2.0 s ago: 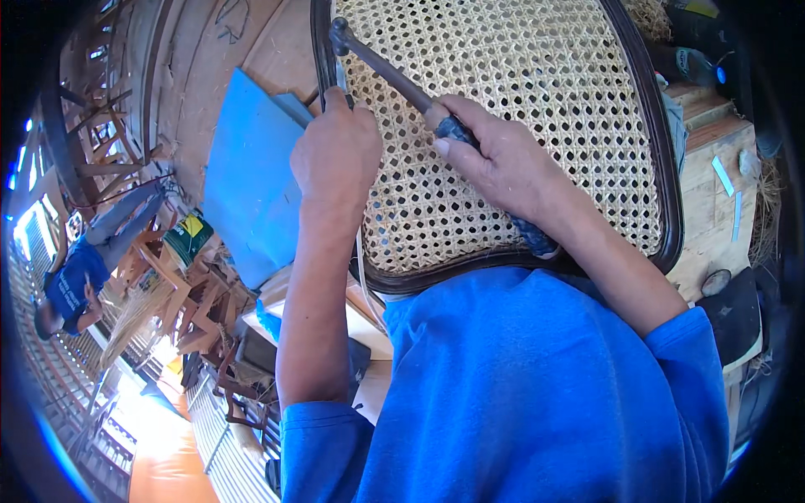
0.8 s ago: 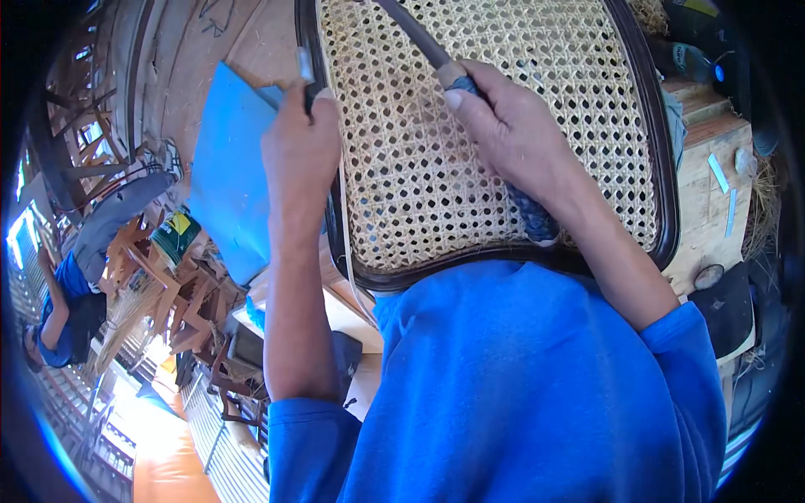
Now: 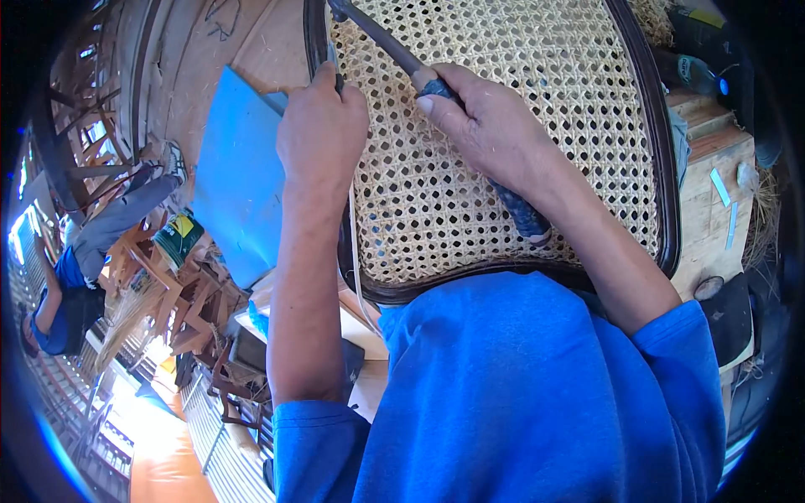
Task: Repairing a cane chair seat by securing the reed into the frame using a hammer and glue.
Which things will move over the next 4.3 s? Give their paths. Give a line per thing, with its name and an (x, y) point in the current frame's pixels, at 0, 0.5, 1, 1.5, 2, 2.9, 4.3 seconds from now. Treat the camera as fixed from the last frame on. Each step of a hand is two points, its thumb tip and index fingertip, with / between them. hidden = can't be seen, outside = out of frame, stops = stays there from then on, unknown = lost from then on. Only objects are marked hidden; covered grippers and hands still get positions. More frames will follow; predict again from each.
hammer with black wrapped handle: (433, 88) (421, 98) (444, 66) (412, 75) (467, 146) (459, 149) (435, 156)
small chisel with dark handle: (336, 73) (337, 69) (329, 53) (326, 39) (324, 128) (343, 131) (339, 104)
left hand: (345, 86)/(324, 72) (342, 82)/(323, 66) (336, 63)/(317, 50) (339, 63)/(323, 53) (337, 144)/(317, 120) (355, 151)/(333, 125) (349, 139)/(332, 116)
right hand: (425, 100)/(430, 82) (415, 100)/(413, 84) (434, 74)/(434, 58) (400, 79)/(408, 66) (461, 158)/(456, 147) (453, 165)/(451, 150) (431, 165)/(426, 145)

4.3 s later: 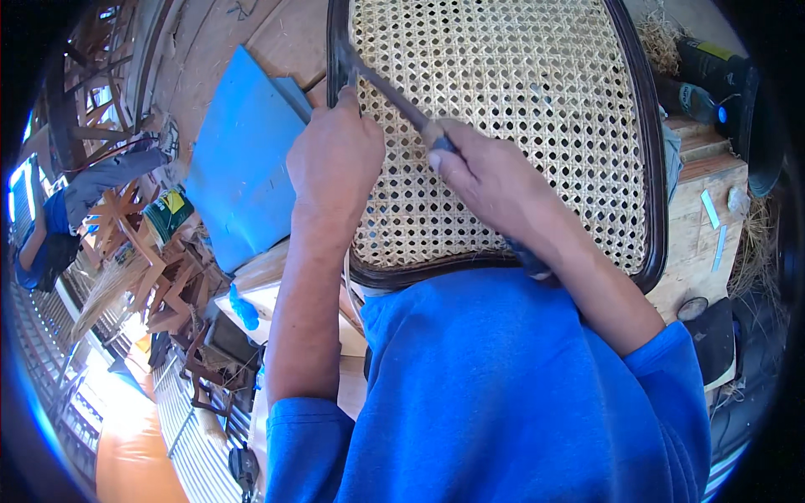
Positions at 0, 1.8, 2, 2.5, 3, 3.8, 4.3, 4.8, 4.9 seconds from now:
hammer with black wrapped handle: (440, 141) (482, 124) (480, 112) (456, 95) (437, 109) (704, 263) (656, 292) (649, 282) (647, 279)
small chisel with dark handle: (353, 86) (319, 110) (334, 86) (352, 72) (353, 56) hidden hidden hidden hidden
dark-framed woven cane chair seat: (493, 113) (493, 113) (493, 113) (493, 113) (493, 113) (493, 113) (506, 98) (494, 122) (488, 118)
left hand: (359, 118)/(344, 96) (331, 124)/(313, 101) (345, 101)/(325, 81) (354, 85)/(340, 68) (364, 85)/(349, 75) (499, 172)/(487, 151) (360, 57)/(327, 39) (347, 7)/(334, 14) (344, 22)/(329, 24)
right hand: (436, 148)/(433, 130) (470, 135)/(465, 117) (469, 120)/(467, 96) (448, 110)/(448, 91) (435, 114)/(437, 102) (688, 263)/(691, 260) (645, 297)/(655, 292) (638, 296)/(650, 286) (635, 292)/(646, 282)

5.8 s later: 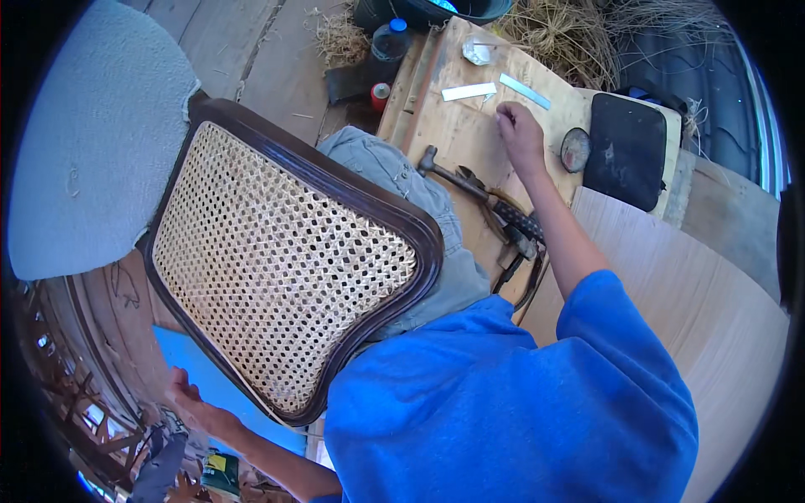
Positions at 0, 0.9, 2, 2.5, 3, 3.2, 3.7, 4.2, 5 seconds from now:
hammer with black wrapped handle: (488, 199) hidden (493, 201) (524, 158) (516, 161) stops
cutting pliers with yellowish handles: (488, 201) (488, 201) (488, 201) (488, 201) (488, 201) (483, 197) (488, 196) (474, 273) (428, 323)
left hand: (178, 382)/(175, 370) (474, 228)/(463, 207) (364, 271)/(368, 264) (360, 269)/(365, 263) (366, 269)/(364, 260) (357, 270)/(358, 262) (361, 266)/(364, 257) (372, 280)/(376, 270) (394, 284)/(382, 268)
right hand: (497, 115)/(499, 111) (514, 103)/(509, 98) (502, 209)/(499, 191) (532, 164)/(533, 145) (503, 215)/(506, 203) (508, 224)/(513, 204) (494, 203)/(505, 186) (480, 261)/(472, 245) (447, 316)/(445, 280)

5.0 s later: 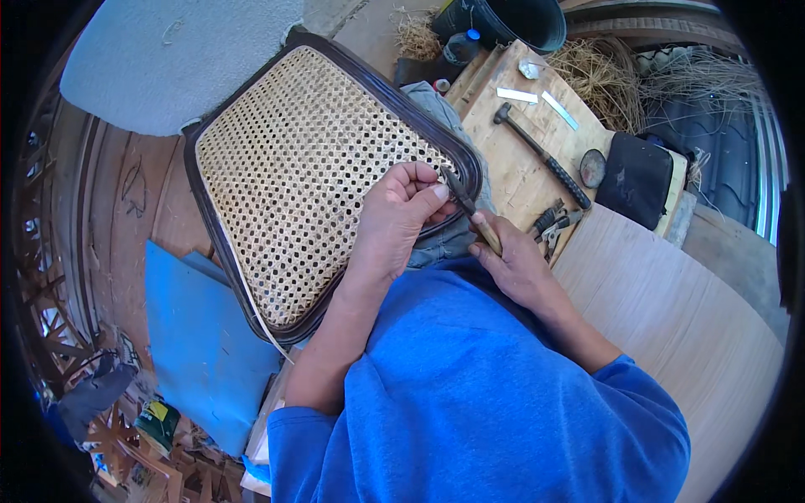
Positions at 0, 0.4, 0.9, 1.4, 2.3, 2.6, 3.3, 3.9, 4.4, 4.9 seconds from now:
hammer with black wrapped handle: (546, 157) (546, 157) (546, 157) (546, 157) (546, 157) (546, 157) (546, 157) (561, 162) stops
cutting pliers with yellowish handles: (473, 211) (477, 209) (474, 207) (493, 210) hidden hidden hidden hidden hidden hidden
left hand: (444, 188)/(435, 176) (445, 187)/(443, 181) (453, 182)/(456, 184) (500, 164)/(499, 168) (487, 203)/(478, 198) (491, 206)/(485, 199) (395, 189)/(395, 180) (218, 220)/(217, 219) stops
right hand: (473, 249)/(477, 219) (469, 243)/(477, 221) (471, 239)/(477, 216) (486, 214)/(486, 219) (520, 201)/(529, 192) (507, 192)/(495, 193) (459, 164)/(445, 182) (558, 168)/(565, 159) stops

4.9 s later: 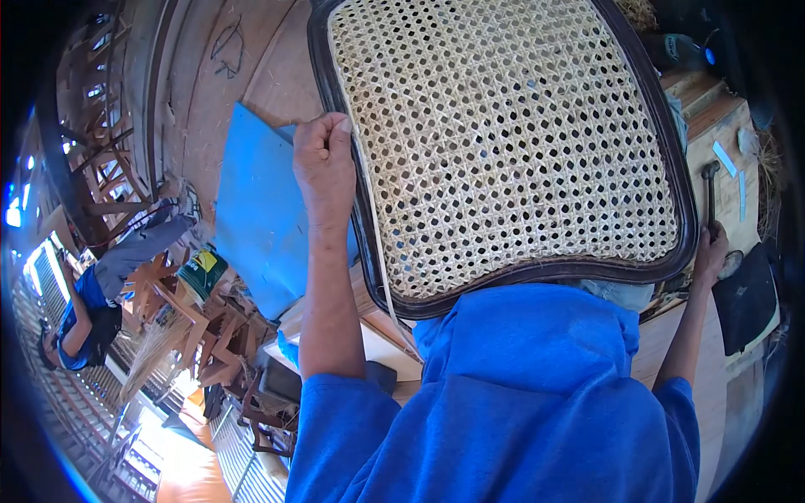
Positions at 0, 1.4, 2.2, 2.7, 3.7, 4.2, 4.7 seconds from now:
hammer with black wrapped handle: (712, 226) (452, 184) (471, 176) (450, 190) (471, 181) (468, 176) (466, 175)
right hand: (707, 227)/(713, 221) (435, 201)/(439, 209) (448, 191)/(463, 212) (432, 206)/(442, 218) (450, 195)/(466, 210) (449, 191)/(465, 208) (447, 191)/(462, 203)

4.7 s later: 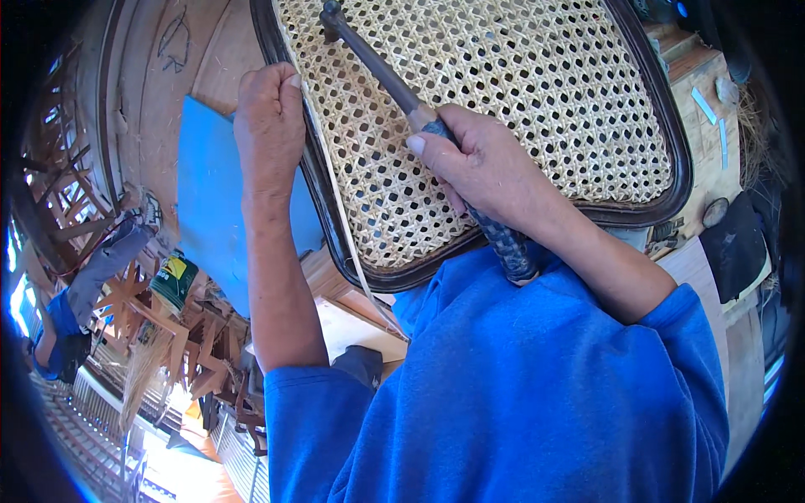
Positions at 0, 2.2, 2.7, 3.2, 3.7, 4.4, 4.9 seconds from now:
hammer with black wrapped handle: (430, 126) (418, 145) stops
left hand: (295, 79)/(292, 73) (278, 92)/(271, 81) (273, 89)/(270, 83) (257, 49)/(290, 54) (263, 45)/(296, 54) unknown
right hand: (411, 141)/(429, 155) (403, 163)/(426, 164) stops

